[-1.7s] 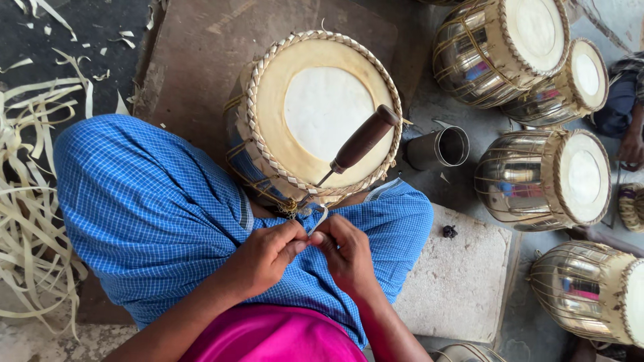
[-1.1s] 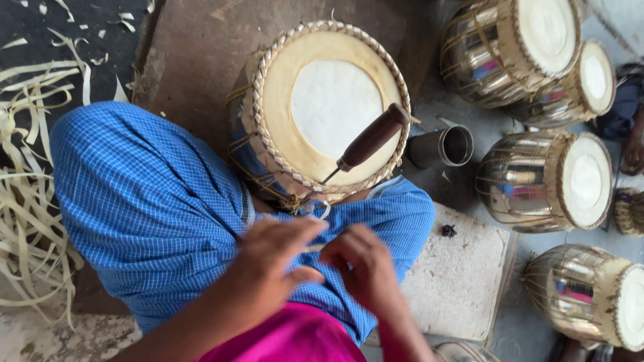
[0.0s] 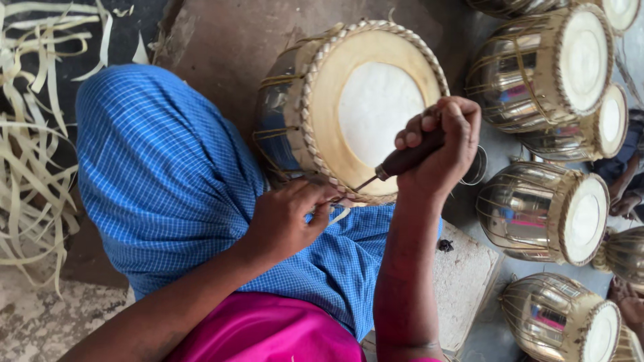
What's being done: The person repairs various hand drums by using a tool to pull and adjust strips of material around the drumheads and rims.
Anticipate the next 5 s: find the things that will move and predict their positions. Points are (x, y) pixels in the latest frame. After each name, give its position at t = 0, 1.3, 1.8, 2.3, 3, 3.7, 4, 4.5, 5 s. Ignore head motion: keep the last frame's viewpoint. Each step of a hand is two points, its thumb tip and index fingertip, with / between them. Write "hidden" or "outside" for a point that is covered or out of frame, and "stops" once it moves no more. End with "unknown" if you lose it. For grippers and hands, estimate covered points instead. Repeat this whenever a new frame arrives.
wooden-handled awl: (411, 156) (400, 135) (476, 190) (386, 247) (400, 197) (413, 201) (572, 211) (501, 171) (561, 199)
pale rawhide lacing strip: (340, 209) (339, 219) (386, 214) (370, 156) (373, 140) (376, 132) (368, 138) (344, 139) (356, 144)
left hand: (326, 203)/(331, 192) (336, 197)/(365, 197) (343, 196)/(359, 199) (355, 194)/(353, 171) (379, 157)/(365, 148) (374, 153)/(365, 145) (371, 163)/(371, 133) (327, 181)/(329, 164) (343, 191)/(340, 187)
right hand: (454, 108)/(448, 109) (406, 126)/(428, 90) (458, 183)/(467, 150) (372, 236)/(386, 213) (386, 180)/(409, 164) (412, 187)/(432, 159) (569, 201)/(612, 200) (498, 157)/(522, 151) (628, 198)/(628, 180)

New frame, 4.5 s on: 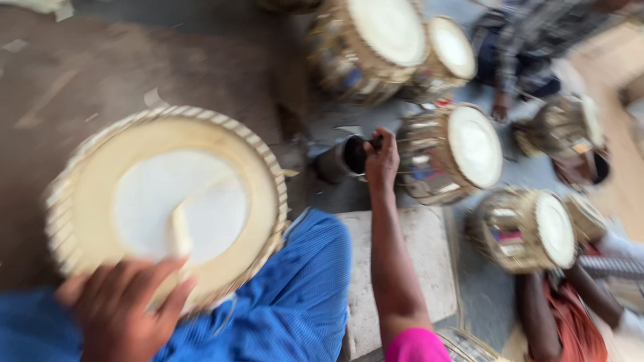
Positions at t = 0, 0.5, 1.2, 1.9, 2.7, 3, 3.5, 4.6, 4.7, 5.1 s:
wooden-handled awl: (374, 149) (379, 193) (245, 237) (192, 241) stops
pale rawhide lacing strip: (181, 229) (186, 235) (193, 243) (193, 243) (191, 289) (186, 329) (188, 303) (181, 304) (182, 305) (184, 326)
left hand: (188, 280)/(176, 265) (197, 289)/(187, 290) (191, 276)/(179, 255) (175, 254)/(172, 245) (181, 304)/(185, 318) (191, 317)/(207, 307) (196, 317)/(209, 314) (197, 331)/(199, 313) (191, 330)/(194, 327) (220, 341)/(221, 304)
right hand: (365, 139)/(378, 124) (421, 167)/(416, 147) (254, 200)/(237, 207) (203, 195)/(175, 228) (217, 326)/(212, 338) (226, 332)/(225, 329) (211, 329)/(214, 327) (226, 327)/(218, 338) (228, 320)/(224, 326) (211, 349)/(210, 340)

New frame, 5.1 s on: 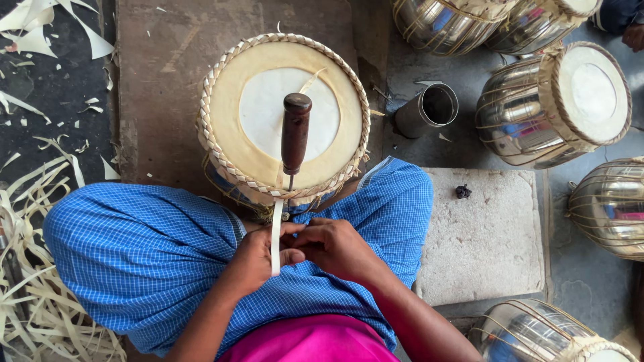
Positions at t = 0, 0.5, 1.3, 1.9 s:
left hand: (304, 253)/(305, 226) (293, 236)/(295, 221) (276, 212)/(274, 210) (279, 213)/(279, 211)
right hand: (298, 256)/(297, 249) (300, 231)/(305, 229) (298, 223)/(299, 215) (292, 217)/(291, 201)

